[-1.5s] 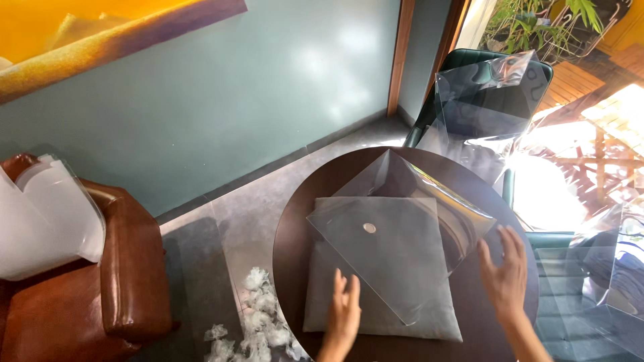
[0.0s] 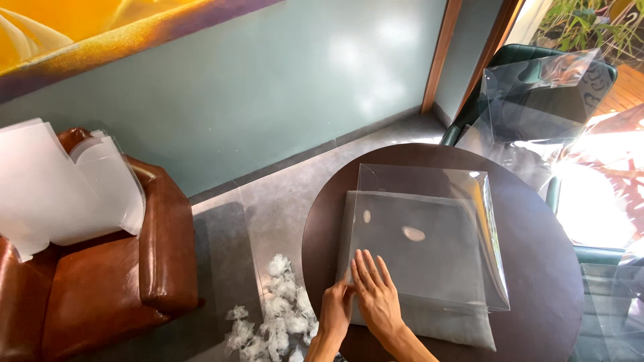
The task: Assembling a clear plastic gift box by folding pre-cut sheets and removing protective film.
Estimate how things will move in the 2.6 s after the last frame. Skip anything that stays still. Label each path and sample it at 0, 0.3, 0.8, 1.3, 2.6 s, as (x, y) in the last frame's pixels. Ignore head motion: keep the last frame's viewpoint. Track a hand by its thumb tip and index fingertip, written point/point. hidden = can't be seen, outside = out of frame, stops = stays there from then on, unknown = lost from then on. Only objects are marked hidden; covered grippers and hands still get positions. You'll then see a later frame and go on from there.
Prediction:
left hand: (355, 284)/(355, 269) (349, 290)/(352, 269) (345, 291)/(346, 270) (373, 288)/(378, 265) (370, 281)/(378, 261)
right hand: (364, 283)/(351, 260) (365, 288)/(355, 263) (379, 295)/(366, 268) (391, 292)/(382, 270) (488, 311)/(474, 287)

